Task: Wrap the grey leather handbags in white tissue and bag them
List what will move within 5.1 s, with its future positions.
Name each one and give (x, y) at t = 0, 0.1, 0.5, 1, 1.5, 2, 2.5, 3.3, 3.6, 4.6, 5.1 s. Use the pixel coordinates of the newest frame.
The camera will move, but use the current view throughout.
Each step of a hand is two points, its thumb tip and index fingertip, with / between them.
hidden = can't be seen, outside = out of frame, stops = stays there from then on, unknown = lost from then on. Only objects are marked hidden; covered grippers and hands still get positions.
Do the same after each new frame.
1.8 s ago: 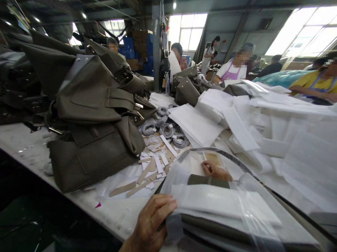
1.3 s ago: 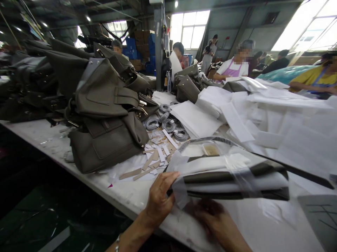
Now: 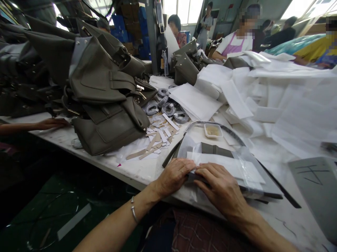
left hand: (185, 173)/(197, 167) (185, 174)/(197, 166) (194, 178)/(197, 166) (192, 173)/(195, 169) (194, 177)/(198, 167) (195, 177)/(198, 166) (193, 174)/(198, 169) (191, 171)/(198, 167) (191, 173)/(197, 171) (197, 181)/(197, 174) (195, 180)/(196, 176)
right hand: (198, 176)/(195, 175) (197, 174)/(195, 173) (195, 171)/(195, 171) (202, 206)/(197, 197) (201, 196)/(197, 199) (194, 200)/(190, 207) (197, 215)/(193, 224) (192, 211)/(192, 222) (196, 199)/(196, 209) (201, 179)/(194, 177) (201, 176)/(203, 185)

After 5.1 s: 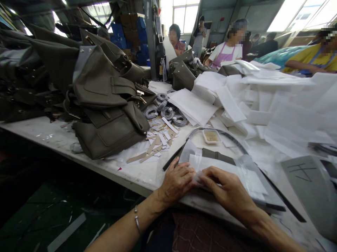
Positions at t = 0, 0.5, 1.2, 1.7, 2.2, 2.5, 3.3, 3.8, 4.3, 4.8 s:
grey handbag wrapped in white tissue: (224, 168) (226, 170) (228, 172) (223, 173) (219, 170) (219, 170) (222, 173) (224, 173) (218, 173) (225, 172)
piece of clear tape: hidden hidden hidden hidden hidden outside (255, 177) (185, 160) (194, 160) (204, 160)
left hand: (195, 182)/(196, 177) (194, 171)/(194, 177) (206, 193)/(204, 175) (203, 190)/(203, 176) (198, 182)/(204, 173) (197, 183)/(204, 174) (201, 187)/(203, 175) (198, 186)/(201, 174) (200, 187)/(201, 172) (201, 185)/(203, 175)
right hand: (201, 176)/(203, 185) (198, 162)/(200, 167) (200, 165)/(200, 167) (255, 167)/(254, 166) outside outside unknown

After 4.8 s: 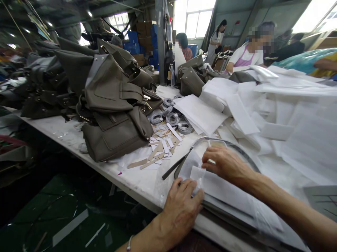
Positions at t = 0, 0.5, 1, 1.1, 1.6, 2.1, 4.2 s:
grey handbag wrapped in white tissue: (232, 193) (230, 200) (221, 191) (221, 191) (227, 195) stops
coiled strap in plastic wrap: (185, 127) (185, 127) (185, 127) (185, 127) (187, 127) (206, 148) (212, 152)
small plastic tub with yellowish contents: (217, 145) (217, 145) (217, 145) (217, 145) (217, 145) (230, 151) (281, 167)
left hand: (202, 204)/(205, 193) (208, 231)/(209, 214) (177, 131)/(177, 131) (179, 126)/(176, 127) (182, 123)/(178, 121) (199, 142)/(199, 141) (181, 140)/(182, 134)
right hand: (203, 165)/(204, 164) (199, 178)/(197, 166) (199, 180)/(201, 171) (200, 180)/(203, 172) (211, 170)/(211, 162) (229, 163)/(232, 165) (215, 146)/(212, 144)

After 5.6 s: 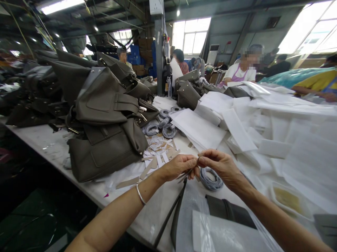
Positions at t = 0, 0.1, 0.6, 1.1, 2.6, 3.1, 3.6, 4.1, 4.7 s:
brown and white cardboard strip: (190, 168) (189, 167) (194, 162) (193, 161) (190, 164) (177, 167) (173, 162) (188, 165) (186, 166)
left hand: (198, 158)/(199, 169) (197, 157)/(197, 167) (200, 165)/(199, 166) (197, 164)/(199, 164) (195, 165)/(199, 158) (172, 141)/(171, 140) (166, 139)/(167, 139) (188, 168)/(191, 167) (187, 167)/(184, 164)
right hand: (199, 158)/(199, 158) (197, 160)/(197, 156) (195, 159)/(193, 156) (194, 158)/(191, 155) (194, 162)/(193, 167) (180, 176)/(179, 172) (178, 176)/(177, 176) (188, 164)/(193, 173) (187, 164)/(194, 163)

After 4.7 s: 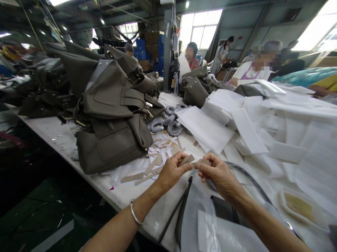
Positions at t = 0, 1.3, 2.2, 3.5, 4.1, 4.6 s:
grey handbag wrapped in white tissue: (229, 230) (229, 230) (229, 230) (239, 231) (236, 228) (236, 229)
brown and white cardboard strip: (193, 165) (190, 155) (231, 159) (229, 175) (228, 176) (221, 163)
brown and white cardboard strip: (185, 160) (173, 156) stops
left hand: (195, 166)/(190, 163) (170, 147)/(166, 132) (224, 161)/(223, 163) (218, 157)/(215, 163) (223, 163)/(214, 163) (218, 161)/(217, 166)
right hand: (195, 163)/(201, 163) (196, 160)/(195, 156) (240, 160)/(239, 159) (228, 171)/(225, 172) (226, 172)/(218, 165) (225, 168)/(222, 171)

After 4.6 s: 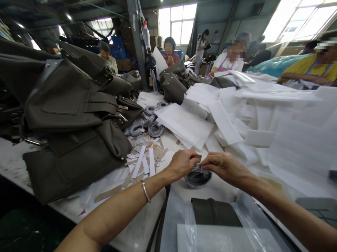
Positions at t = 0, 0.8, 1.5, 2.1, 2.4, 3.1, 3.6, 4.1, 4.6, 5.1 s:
grey handbag wrapped in white tissue: (217, 229) (216, 230) (216, 227) (216, 229) (215, 228) (216, 228) (216, 228) (216, 226) (215, 230) (220, 241)
coiled strap in plastic wrap: (199, 176) (201, 174) (198, 173) (198, 174) (196, 174) (197, 174) (197, 174) (189, 170) (186, 169) (187, 164)
brown and white cardboard strip: (200, 161) (201, 172) (199, 171) (200, 174) (198, 173) (197, 173) (197, 174) (193, 164) (190, 163) (191, 160)
left hand: (198, 160)/(197, 164) (198, 179)/(201, 171) (196, 180)/(194, 170) (197, 180)/(197, 169) (196, 179)/(198, 174) (197, 178)/(198, 175) (197, 179)/(198, 176) (195, 170)/(195, 166) (192, 164)/(191, 162) (194, 162)/(192, 161)
right hand: (203, 166)/(201, 170) (201, 172)/(206, 171) (199, 173)/(199, 169) (204, 173)/(202, 175) (204, 173)/(200, 176) (201, 174)/(199, 176) (200, 175)/(199, 174) (198, 166)/(194, 167) (197, 174)/(189, 160) outside

